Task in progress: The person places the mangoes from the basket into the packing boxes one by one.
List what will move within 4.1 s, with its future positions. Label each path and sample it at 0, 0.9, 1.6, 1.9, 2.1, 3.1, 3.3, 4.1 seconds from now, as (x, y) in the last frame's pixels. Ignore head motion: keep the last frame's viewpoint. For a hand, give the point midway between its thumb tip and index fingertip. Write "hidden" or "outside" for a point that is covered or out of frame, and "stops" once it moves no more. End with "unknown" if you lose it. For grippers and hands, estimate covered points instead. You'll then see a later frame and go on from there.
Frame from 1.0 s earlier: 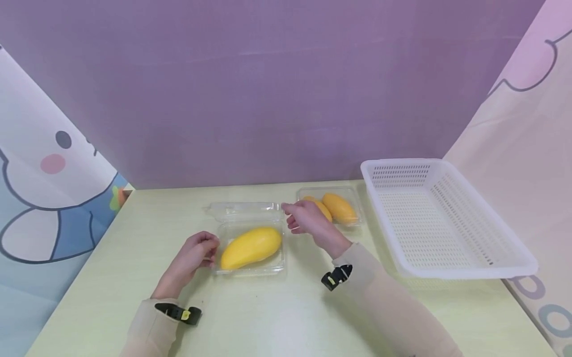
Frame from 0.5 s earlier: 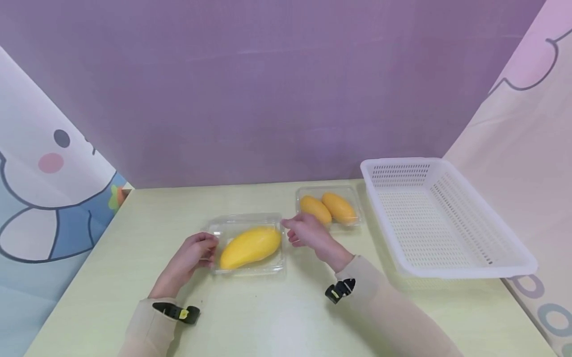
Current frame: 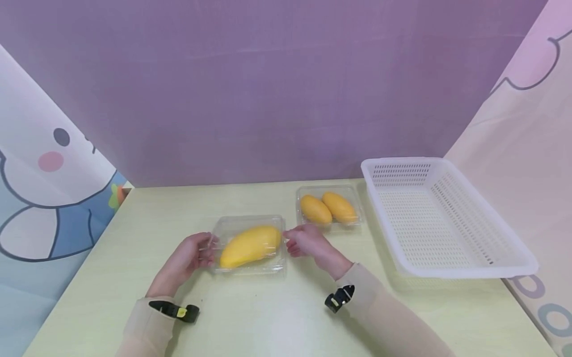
right hand: (283, 237) (282, 241) (282, 245) (282, 255) (281, 261) stops

